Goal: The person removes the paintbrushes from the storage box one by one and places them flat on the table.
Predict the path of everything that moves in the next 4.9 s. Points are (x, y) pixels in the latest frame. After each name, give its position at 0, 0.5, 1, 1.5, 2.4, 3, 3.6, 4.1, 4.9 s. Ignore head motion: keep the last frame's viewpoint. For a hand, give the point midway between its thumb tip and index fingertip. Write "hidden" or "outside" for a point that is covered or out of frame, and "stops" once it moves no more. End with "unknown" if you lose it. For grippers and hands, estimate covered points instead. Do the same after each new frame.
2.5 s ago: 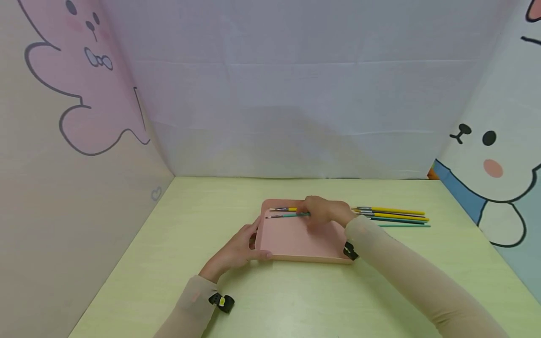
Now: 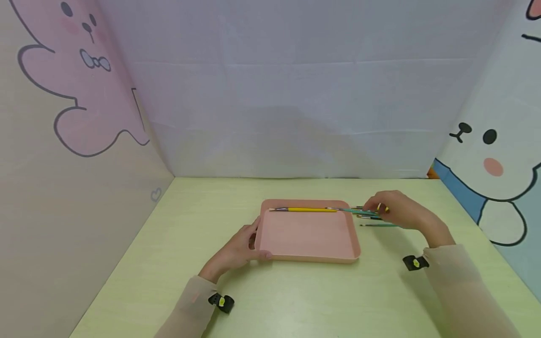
teal paintbrush: (362, 212) (392, 219) (397, 222) stops
right hand: (370, 214) (396, 221) (404, 225) (405, 227) (404, 221) (394, 218) (364, 213) (323, 207) (301, 217)

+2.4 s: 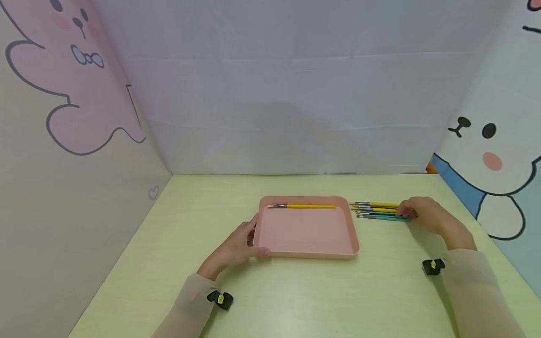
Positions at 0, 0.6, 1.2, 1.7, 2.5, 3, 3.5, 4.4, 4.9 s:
yellow paintbrush: (303, 206) (303, 206) (303, 206) (303, 206) (300, 206) (300, 209) (300, 214) (301, 217) (315, 205)
right hand: (403, 217) (393, 214) (362, 210) (321, 204) (300, 214) (301, 216) (302, 216) (307, 215) (326, 205)

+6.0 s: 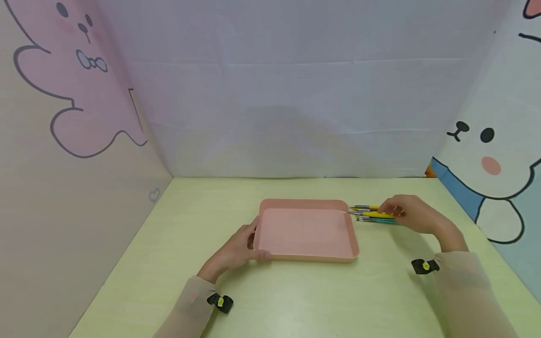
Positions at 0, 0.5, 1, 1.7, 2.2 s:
yellow paintbrush: (379, 215) (392, 216) (392, 221) stops
right hand: (385, 216) (397, 217) (400, 223) stops

